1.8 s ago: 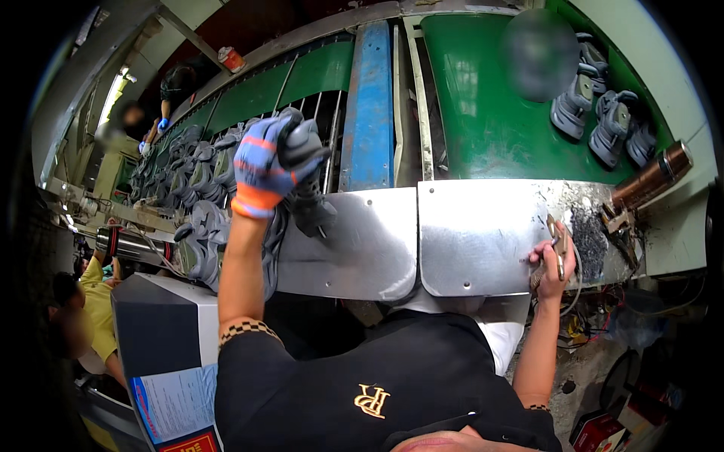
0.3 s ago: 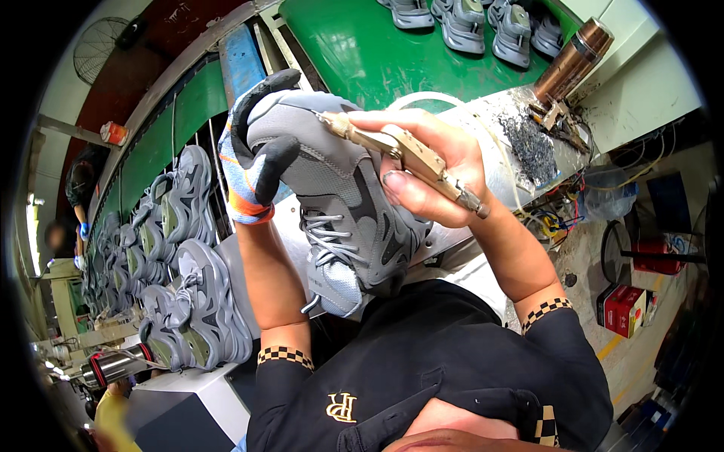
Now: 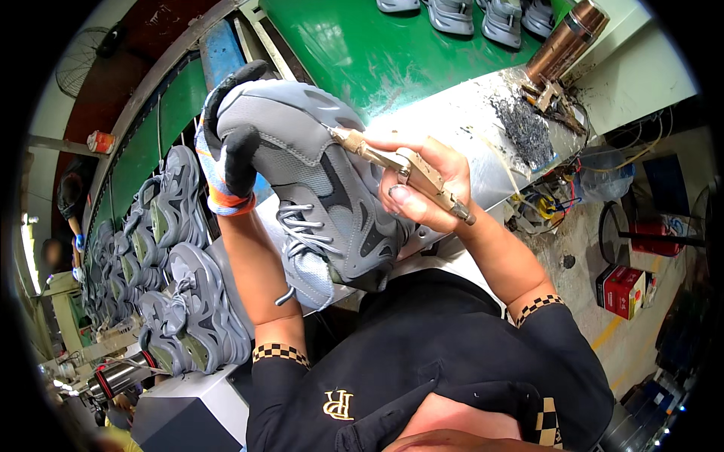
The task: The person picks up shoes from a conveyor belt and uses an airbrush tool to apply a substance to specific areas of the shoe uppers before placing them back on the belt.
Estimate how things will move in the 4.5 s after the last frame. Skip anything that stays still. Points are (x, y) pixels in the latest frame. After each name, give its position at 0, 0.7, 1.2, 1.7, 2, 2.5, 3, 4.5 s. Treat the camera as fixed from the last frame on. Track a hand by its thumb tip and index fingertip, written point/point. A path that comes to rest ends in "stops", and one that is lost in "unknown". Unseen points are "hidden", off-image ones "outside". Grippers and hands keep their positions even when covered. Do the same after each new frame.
metal airbrush tool: (407, 172) (419, 213) (422, 237) (394, 219) (379, 230) (382, 232) (385, 245) (467, 253)
gray sneaker: (315, 181) (302, 185) (295, 205) (295, 224) (317, 247) (332, 235) (337, 229) (342, 226)
left hand: (246, 129)/(247, 68) (215, 111)/(236, 88) (209, 136)/(224, 104) (217, 246)/(214, 226) (272, 324)/(285, 309) (302, 311)/(321, 300) (313, 299)/(339, 290) (390, 220)/(448, 229)
right hand: (394, 193)/(367, 136) (409, 227)/(388, 188) (417, 249)/(399, 213) (385, 230)/(369, 199) (370, 241)/(357, 206) (372, 242)/(358, 209) (377, 255)/(363, 221) (456, 265)/(442, 229)

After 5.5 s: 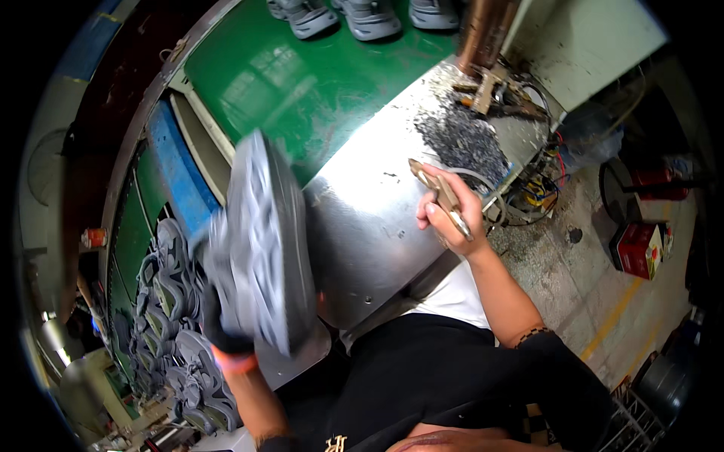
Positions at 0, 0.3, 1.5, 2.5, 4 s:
metal airbrush tool: (441, 198) (469, 198) (523, 166) (327, 287) (403, 297)
gray sneaker: (262, 243) (292, 51) (155, 238) (155, 238) hidden
gray sneaker: (174, 269) (174, 269) (253, 340) (290, 281) (260, 281)
left hand: (212, 292)/(220, 267) (242, 23)/(230, 15) (209, 418)/(141, 373) (209, 302)/(176, 214) (179, 294)/(188, 267)
right hand: (431, 205)/(424, 171) (454, 200)/(459, 162) (506, 162)/(508, 140) (315, 315)/(268, 271) (396, 309)/(372, 283)

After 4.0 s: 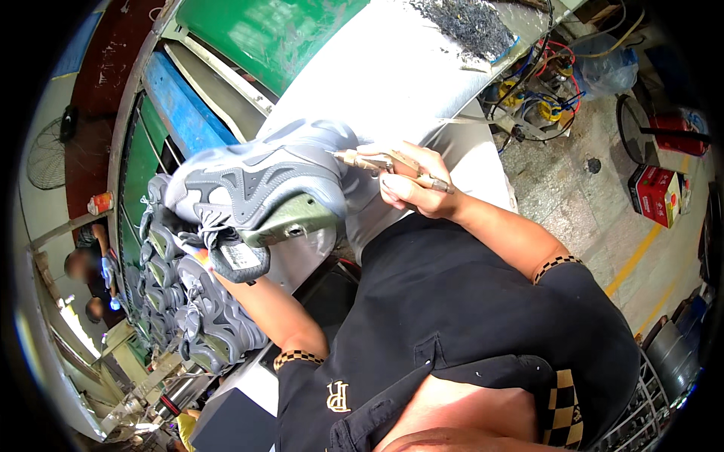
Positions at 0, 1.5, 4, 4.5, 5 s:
metal airbrush tool: (396, 167) (354, 187) (461, 55) (478, 59) (471, 54)
gray sneaker: (262, 194) (287, 194) (260, 136) outside outside
gray sneaker: (162, 226) (162, 226) (162, 226) (187, 222) (201, 219)
left hand: (176, 211)/(185, 186) (299, 264)/(333, 243) (210, 179)/(218, 155) outside (147, 184)/(136, 189)
right hand: (389, 181)/(360, 152) (344, 199)/(325, 171) (453, 59)/(445, 33) (470, 61)/(475, 38) (459, 54)/(460, 29)

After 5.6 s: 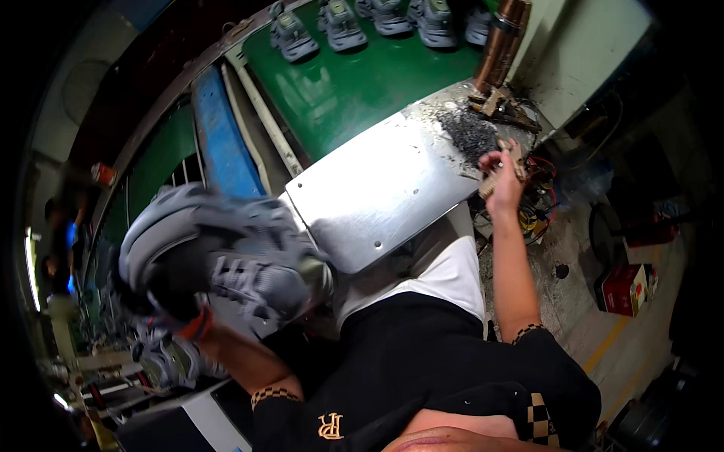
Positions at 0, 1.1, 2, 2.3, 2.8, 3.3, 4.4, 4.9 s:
metal airbrush tool: (509, 162) (350, 176) (361, 228) (364, 235) (365, 239) (326, 254) (372, 264) (414, 244)
gray sneaker: (226, 254) (274, 204) (266, 203) (269, 206) (264, 225) (256, 263) (287, 245) (304, 242)
left hand: (157, 276)/(121, 268) (205, 159)/(208, 112) (212, 161)/(212, 129) (222, 169)/(219, 137) (208, 190)/(208, 164) (216, 320)/(223, 304) (289, 296)/(329, 289) (324, 254)/(382, 258)
right hand: (497, 152)/(495, 139) (339, 195)/(322, 155) (355, 240)/(340, 206) (356, 248)/(343, 217) (359, 251)/(343, 225) (319, 261)/(309, 230) (362, 276)/(345, 261) (396, 254)/(384, 239)

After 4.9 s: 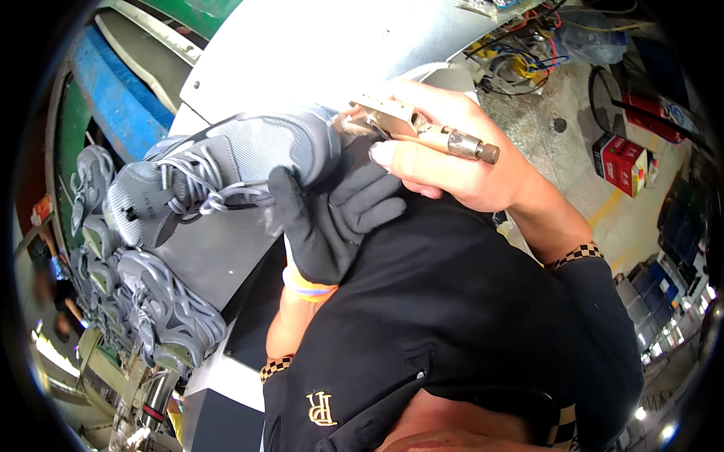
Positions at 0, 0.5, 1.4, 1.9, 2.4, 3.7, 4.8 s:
metal airbrush tool: (416, 128) (382, 120) outside (491, 3) outside hidden (356, 99)
gray sneaker: (221, 172) (214, 156) (127, 36) hidden hidden hidden hidden
gray sneaker: (94, 190) (94, 190) (94, 190) (94, 190) (91, 206) (186, 118) (181, 112)
left hand: (261, 170)/(356, 139) (267, 90)/(352, 64) (77, 118)/(90, 84) unknown
right hand: (385, 153)/(354, 122) (366, 133)/(347, 81) outside (489, 7)/outside outside unknown

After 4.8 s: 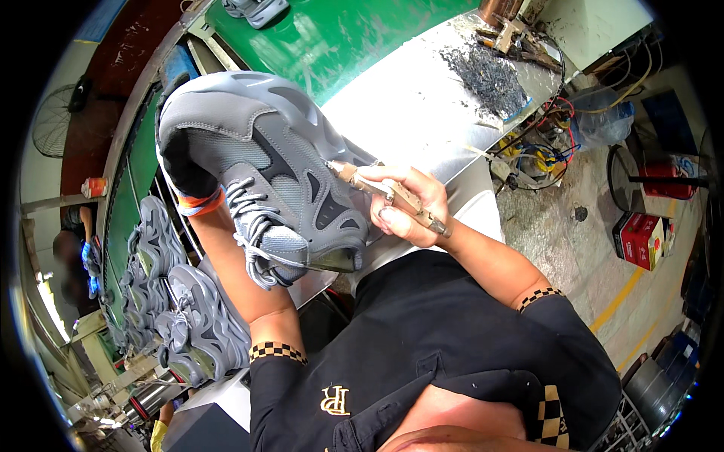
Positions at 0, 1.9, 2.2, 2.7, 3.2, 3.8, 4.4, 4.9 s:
metal airbrush tool: (394, 197) (344, 211) (344, 204) (376, 230) (435, 232) (459, 213) (475, 133) (463, 117)
gray sneaker: (271, 175) (284, 230) (288, 225) (296, 219) (313, 210) (331, 193) (326, 167) (303, 114)
left hand: (165, 135)/(178, 103) (282, 310)/(304, 292) (295, 299)/(330, 283) (302, 278)/(342, 263) (331, 249)/(393, 245) (372, 177)/(436, 179) (311, 286)/(295, 206) (249, 160)/(244, 135)
right hand: (384, 210)/(362, 170) (332, 220)/(319, 191) (332, 215)/(317, 191) (367, 243)/(347, 224) (426, 247)/(405, 225) (438, 222)/(439, 190) (465, 139)/(452, 114) (454, 122)/(452, 95)

